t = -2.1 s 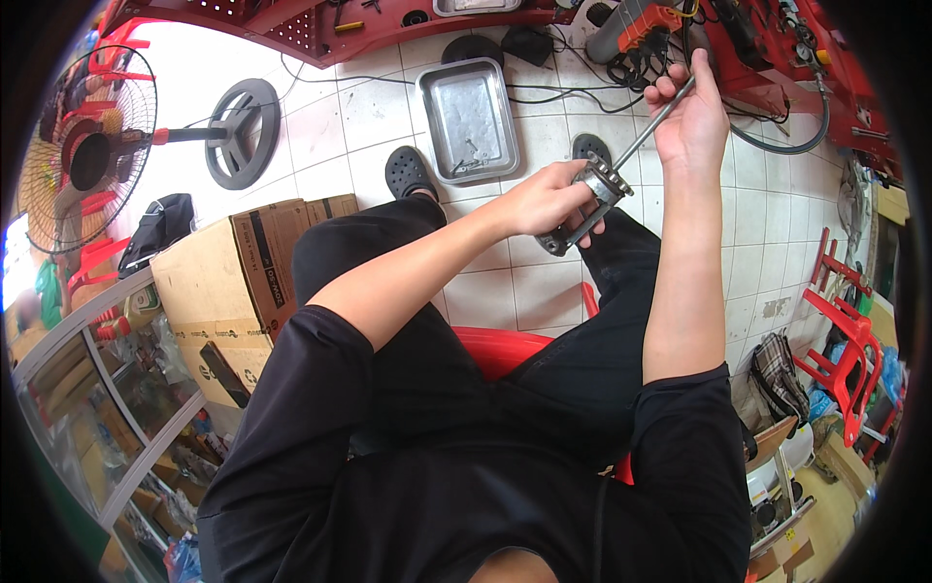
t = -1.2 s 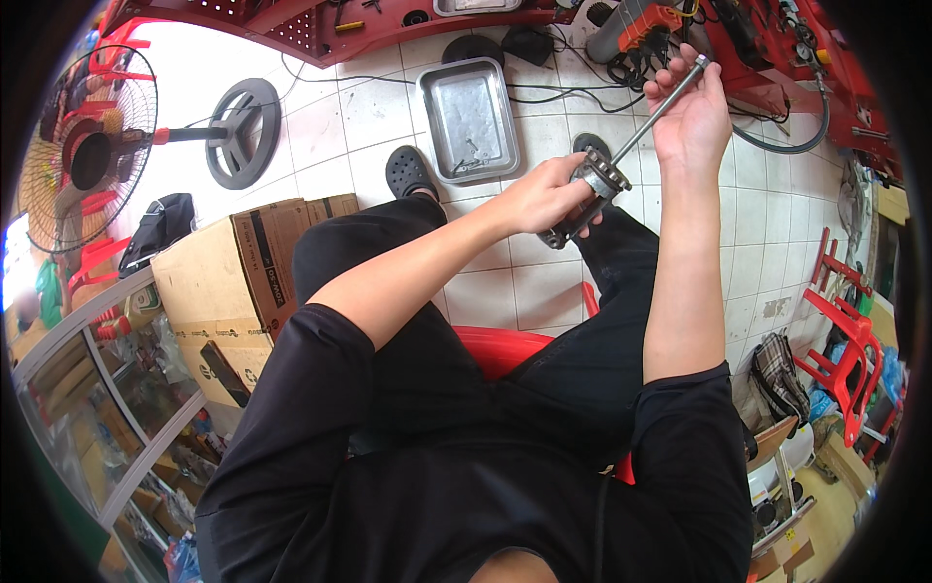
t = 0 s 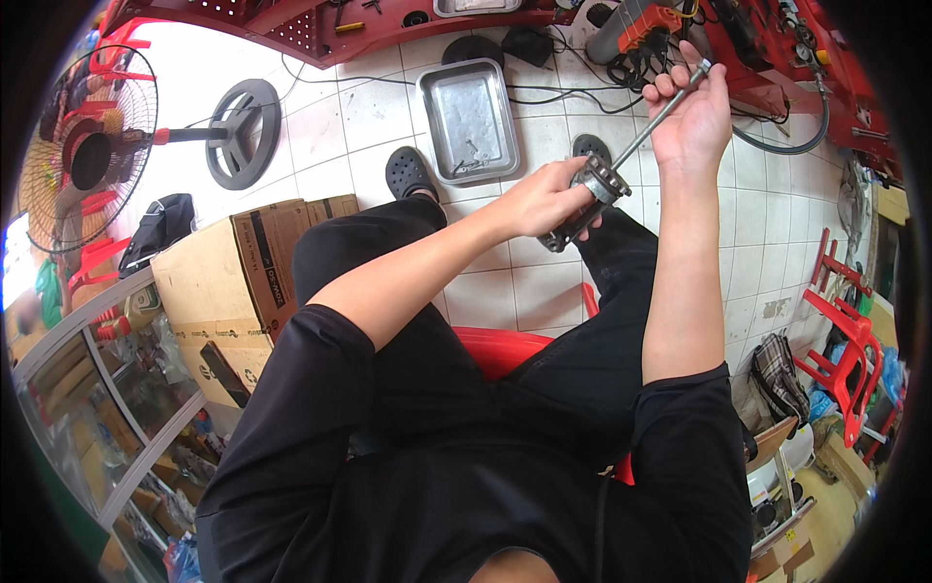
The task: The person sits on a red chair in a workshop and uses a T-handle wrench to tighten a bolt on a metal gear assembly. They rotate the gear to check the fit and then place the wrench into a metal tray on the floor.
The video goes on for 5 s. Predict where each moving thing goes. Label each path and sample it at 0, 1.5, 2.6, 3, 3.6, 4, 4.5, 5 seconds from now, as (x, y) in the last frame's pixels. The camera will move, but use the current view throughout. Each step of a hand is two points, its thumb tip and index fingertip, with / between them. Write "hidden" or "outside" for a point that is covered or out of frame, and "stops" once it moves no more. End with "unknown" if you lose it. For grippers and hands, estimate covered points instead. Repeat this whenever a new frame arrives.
left hand: (599, 186)/(603, 192) (601, 185)/(607, 194) (598, 187)/(605, 192) (598, 190)/(607, 193) (602, 194)/(610, 196) (614, 206)/(607, 199) stops

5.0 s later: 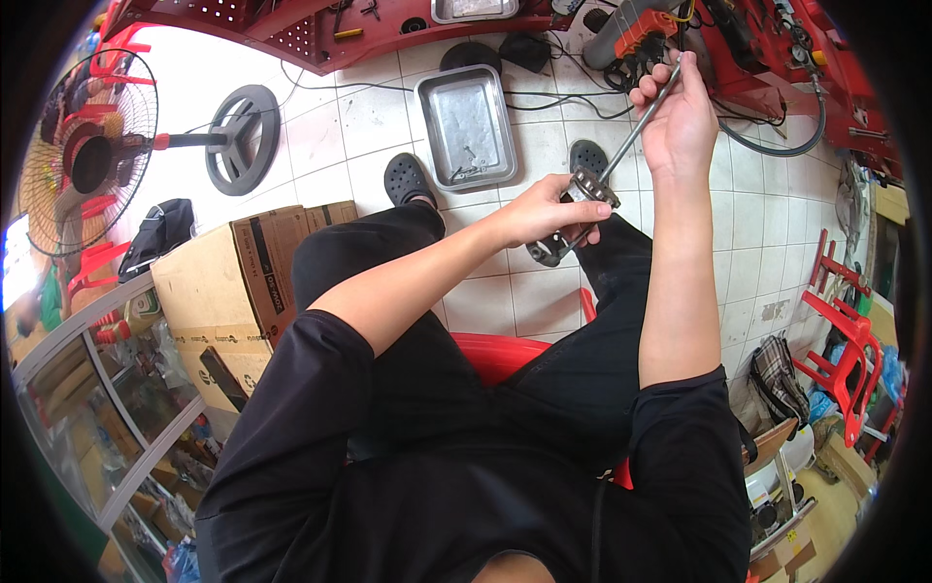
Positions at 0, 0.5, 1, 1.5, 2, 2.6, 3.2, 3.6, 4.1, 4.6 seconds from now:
metal gear assembly: (572, 217) (573, 218) (573, 219) (574, 219) (573, 221) (573, 223) (573, 224) (567, 235) (561, 218) (541, 195)
long steel socket wrench: (644, 121) (646, 125) (647, 124) (649, 124) (649, 123) (649, 125) (643, 128) (579, 133) (579, 128) (608, 109)
right hand: (691, 64)/(666, 55) (696, 61)/(669, 56) (699, 63)/(674, 54) (703, 69)/(669, 52) (713, 63)/(678, 54) (699, 62)/(672, 62) (685, 56)/(662, 56) (595, 56)/(554, 57) (605, 58)/(552, 62) (638, 49)/(611, 53)

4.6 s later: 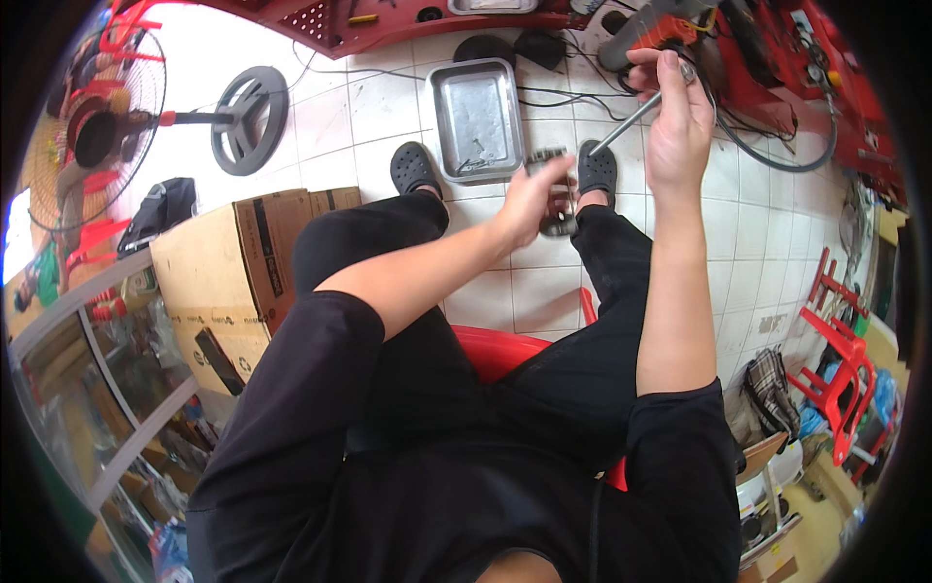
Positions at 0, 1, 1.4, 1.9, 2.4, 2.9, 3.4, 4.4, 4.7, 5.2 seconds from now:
metal gear assembly: (552, 192) (462, 66) (463, 69) (518, 80) (537, 300) (488, 565) outside (565, 337) (562, 217) (500, 233)
long steel socket wrench: (639, 114) (522, 172) (522, 165) (477, 198) hidden hidden hidden hidden hidden hidden
left hand: (568, 155)/(565, 159) (395, 48)/(448, 45) (404, 47)/(457, 47) (454, 44)/(524, 51) (434, 288)/(480, 257) (423, 505)/(529, 508) outside/(497, 576) (522, 376)/(574, 317) (571, 275)/(557, 249) (505, 215)/(516, 221)
right hand: (664, 56)/(636, 58) (525, 190)/(524, 182) (520, 192)/(522, 181) (565, 86)/(554, 92) (555, 338)/(587, 272) outside outside (589, 301)/(583, 276) (592, 182)/(561, 188) (499, 282)/(517, 242)

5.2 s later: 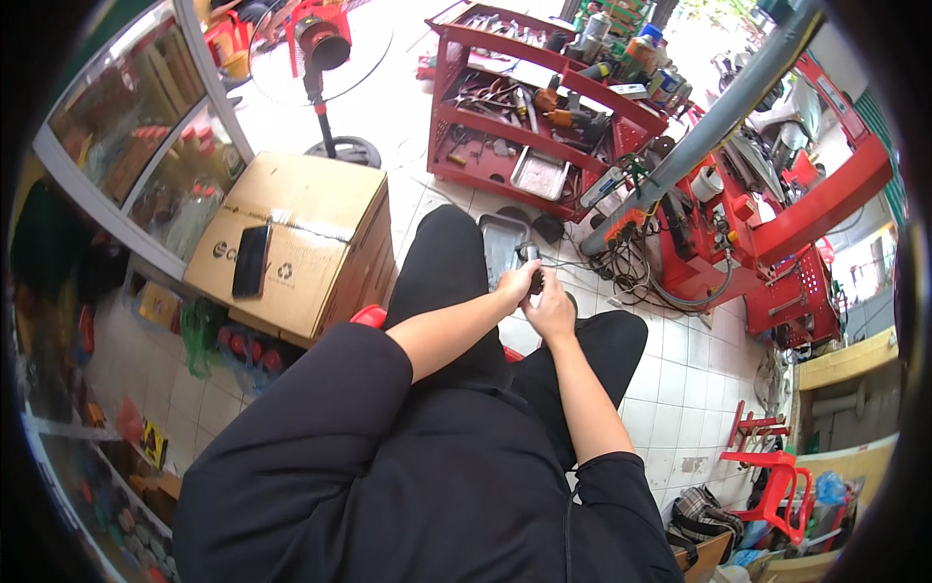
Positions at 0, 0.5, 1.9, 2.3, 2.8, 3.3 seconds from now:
metal gear assembly: (532, 270) (533, 295) (529, 278) (549, 265) (547, 265) (536, 259)
left hand: (537, 261)/(534, 278) (538, 267)/(541, 293) (508, 289)/(530, 256) (517, 300)/(538, 241) (520, 292)/(530, 236) (512, 279)/(517, 247)
right hand: (525, 295)/(545, 269) (540, 294)/(546, 282) (534, 296)/(551, 278) (546, 278)/(558, 259) (553, 275)/(554, 255) (543, 269)/(544, 253)

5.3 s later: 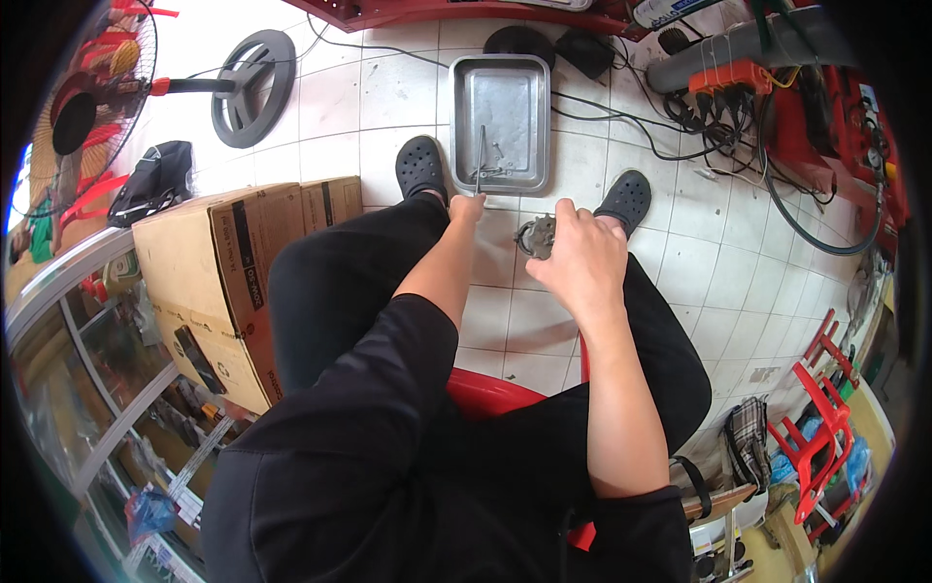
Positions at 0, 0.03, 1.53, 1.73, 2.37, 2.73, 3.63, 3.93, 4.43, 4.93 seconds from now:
metal gear assembly: (537, 236) (540, 237) (481, 369) (484, 370) (482, 429) (488, 450) (505, 402) (499, 414) (504, 418) (475, 466)
long steel socket wrench: (481, 163) (487, 163) (532, 321) hidden hidden hidden outside outside outside outside
left hand: (489, 195)/(479, 207) (486, 194)/(478, 207) (517, 339)/(518, 313) (500, 360)/(493, 331) (505, 434)/(499, 416) (510, 450)/(502, 437) (527, 425)/(523, 392) (527, 441)/(518, 403) (526, 444)/(520, 408) (496, 487)/(497, 461)
right hand: (549, 259)/(570, 226) (547, 260)/(566, 226) (487, 376)/(477, 352) (488, 370)/(481, 359) (472, 444)/(491, 435) (475, 468)/(511, 461) outside outside outside outside

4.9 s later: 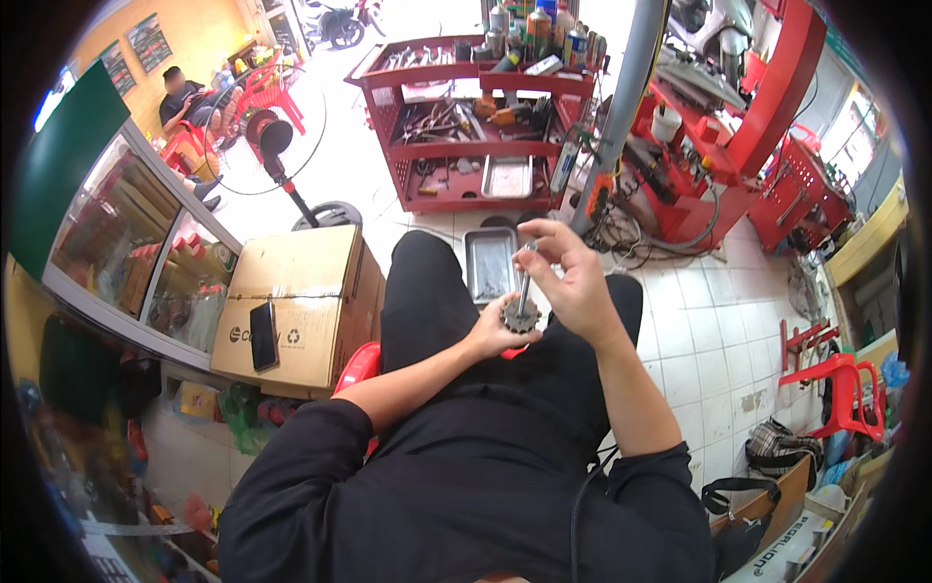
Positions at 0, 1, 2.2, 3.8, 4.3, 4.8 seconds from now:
long steel socket wrench: (526, 281) (522, 283) (520, 282) (517, 292) (545, 296) (550, 285)
left hand: (539, 335)/(531, 309) (539, 329)/(527, 308) (538, 324)/(525, 306) (525, 319)/(518, 298) (541, 338)/(531, 313) (543, 332)/(533, 310)

